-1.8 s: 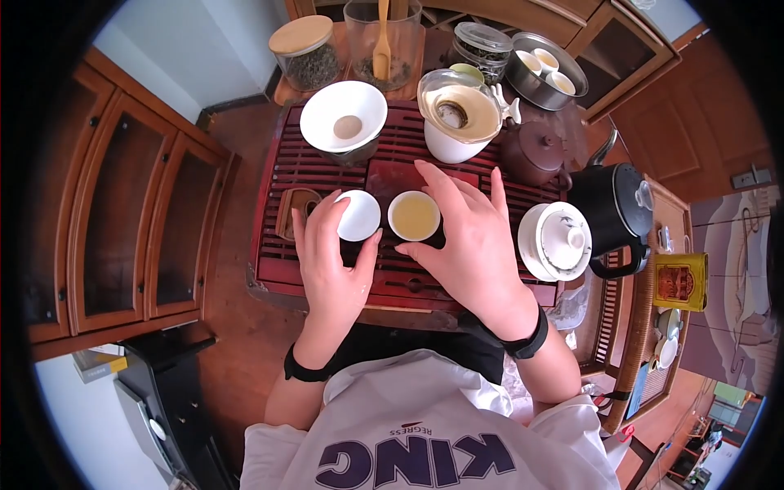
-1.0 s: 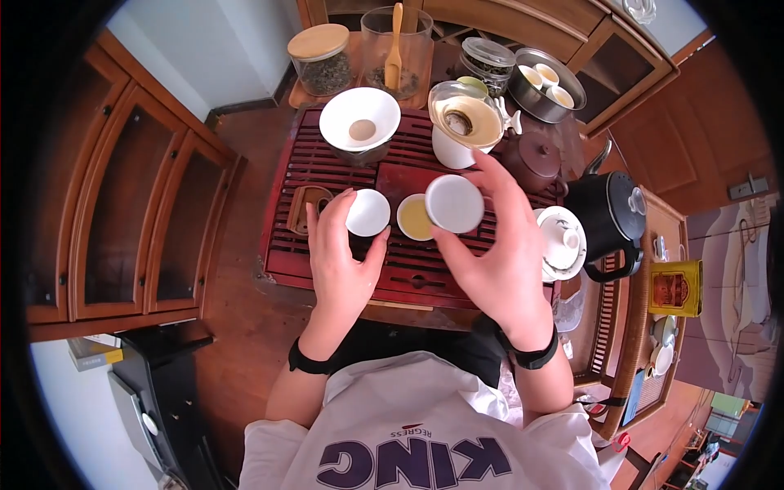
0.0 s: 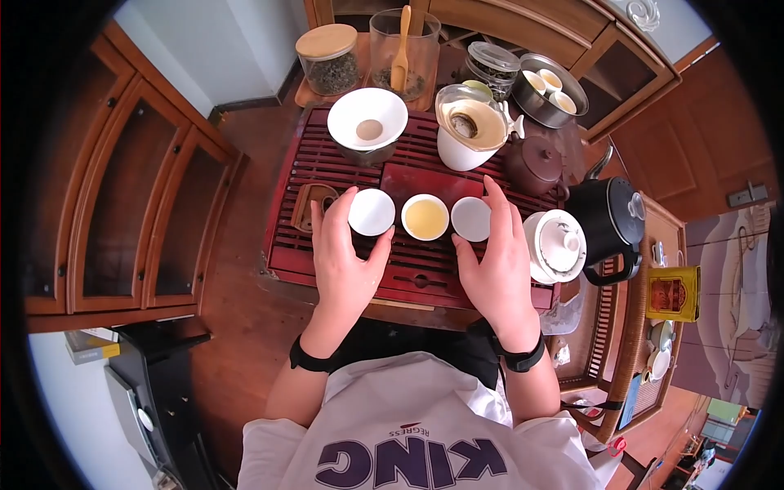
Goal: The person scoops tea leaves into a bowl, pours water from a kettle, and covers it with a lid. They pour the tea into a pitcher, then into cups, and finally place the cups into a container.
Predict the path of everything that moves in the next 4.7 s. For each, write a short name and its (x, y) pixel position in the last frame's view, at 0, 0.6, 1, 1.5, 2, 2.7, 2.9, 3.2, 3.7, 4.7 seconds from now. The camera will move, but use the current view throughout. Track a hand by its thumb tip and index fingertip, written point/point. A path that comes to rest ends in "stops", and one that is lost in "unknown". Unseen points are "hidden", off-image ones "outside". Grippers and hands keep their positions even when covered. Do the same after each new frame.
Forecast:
small teacup with white interior: (425, 218) (422, 216) (469, 208) (498, 216) (500, 211) (409, 205) (393, 212) (400, 197) (428, 203) (426, 215)
right hand: (464, 238)/(489, 179) (417, 239)/(426, 182) (452, 227)/(483, 163) (494, 239)/(506, 165) (505, 235)/(504, 151) (419, 229)/(389, 143) (404, 226)/(356, 167) (400, 231)/(342, 198) (427, 222)/(425, 139) (465, 273)/(482, 244)

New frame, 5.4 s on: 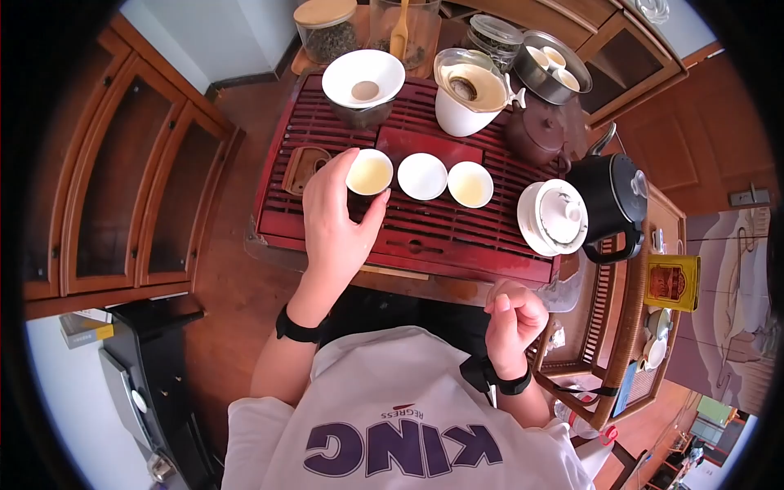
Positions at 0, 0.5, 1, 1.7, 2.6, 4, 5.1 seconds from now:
small teacup with white interior: (470, 185) (470, 185) (470, 185) (470, 185) (488, 185) (447, 160) (431, 281)
right hand: (493, 292)/(493, 312) (477, 284)/(480, 304) (476, 286)/(480, 306) (479, 274)/(487, 287) (461, 198)/(502, 164) (456, 189)/(444, 134) (392, 338)/(419, 234)

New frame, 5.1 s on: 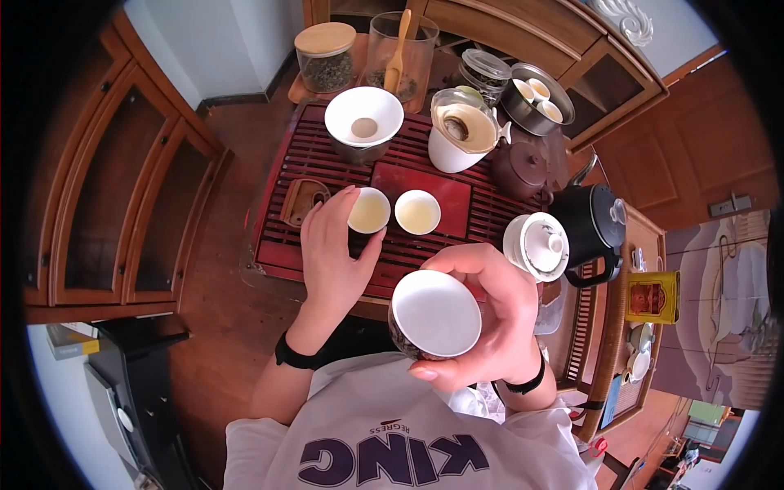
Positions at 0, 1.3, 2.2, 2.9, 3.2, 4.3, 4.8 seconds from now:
small teacup with white interior: (368, 212) (366, 213) (367, 217) (364, 220) (365, 219) (442, 212) (468, 211)
small teacup with white interior: (435, 315) (473, 226) (460, 367) (471, 220) (460, 224) stops
left hand: (376, 232)/(356, 189) (374, 230)/(356, 190) (377, 234)/(356, 192) (382, 235)/(343, 192) (375, 234)/(344, 191) (434, 234)/(429, 160) (443, 227)/(492, 178)
right hand: (400, 365)/(423, 274) (453, 242)/(484, 208) (424, 391)/(481, 323) (460, 238)/(489, 197) (450, 243)/(475, 201) (448, 251)/(500, 211) (445, 252)/(490, 212)

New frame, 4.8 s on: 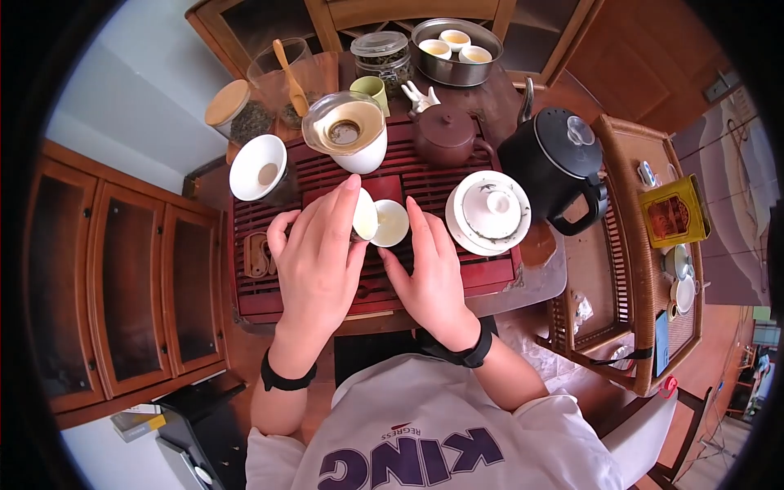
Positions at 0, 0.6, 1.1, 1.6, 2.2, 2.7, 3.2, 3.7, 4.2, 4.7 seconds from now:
small teacup with white interior: (363, 216) (310, 214) (295, 249) (303, 248) (301, 254) stops
small teacup with white interior: (390, 224) (385, 225) (385, 223) (390, 228) (342, 238) (356, 230) (400, 238) (390, 238) (391, 244) (389, 238)
left hand: (358, 237)/(354, 177) (338, 237)/(278, 179) (310, 260)/(273, 221) (320, 257)/(272, 227) (321, 264)/(280, 236) (323, 260)/(283, 231) (328, 262)/(281, 228) (327, 263)/(281, 231) stops
right hand: (385, 255)/(410, 198) (387, 254)/(405, 200) (383, 252)/(409, 193) (379, 251)/(404, 208) (329, 269)/(350, 213) (339, 262)/(364, 205) (387, 260)/(409, 210) (381, 258)/(408, 205) (385, 262)/(403, 221) (381, 258)/(407, 211)

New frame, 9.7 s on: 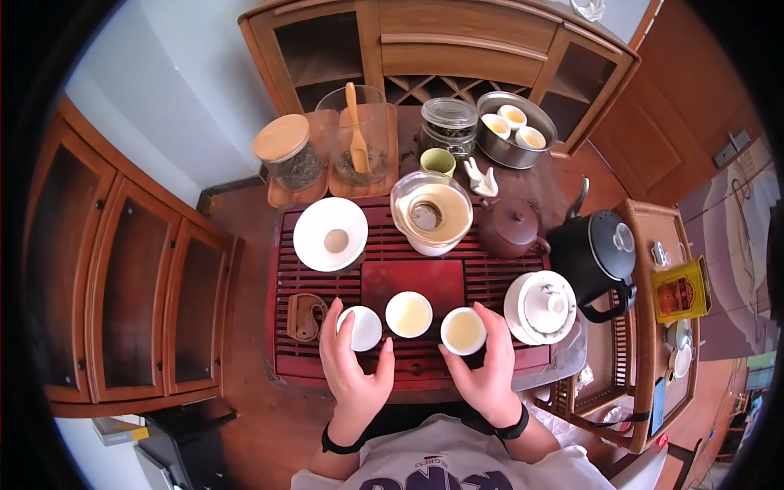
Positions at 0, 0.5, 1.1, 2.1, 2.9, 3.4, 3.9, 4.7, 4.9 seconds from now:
small teacup with white interior: (408, 315) (408, 315) (408, 315) (408, 315) (408, 315) (408, 315) (405, 315) (473, 198) (462, 201)
small teacup with white interior: (463, 332) (486, 349) (489, 204) (457, 193) (480, 326) (448, 329) (450, 326) stops
right hand: (446, 347)/(476, 305) (460, 374)/(485, 320) (477, 244)/(479, 172) (467, 220)/(441, 167) (479, 352)/(469, 297) (448, 348)/(431, 286) (419, 343)/(404, 283) (466, 235)/(470, 182) (460, 226)/(465, 181)

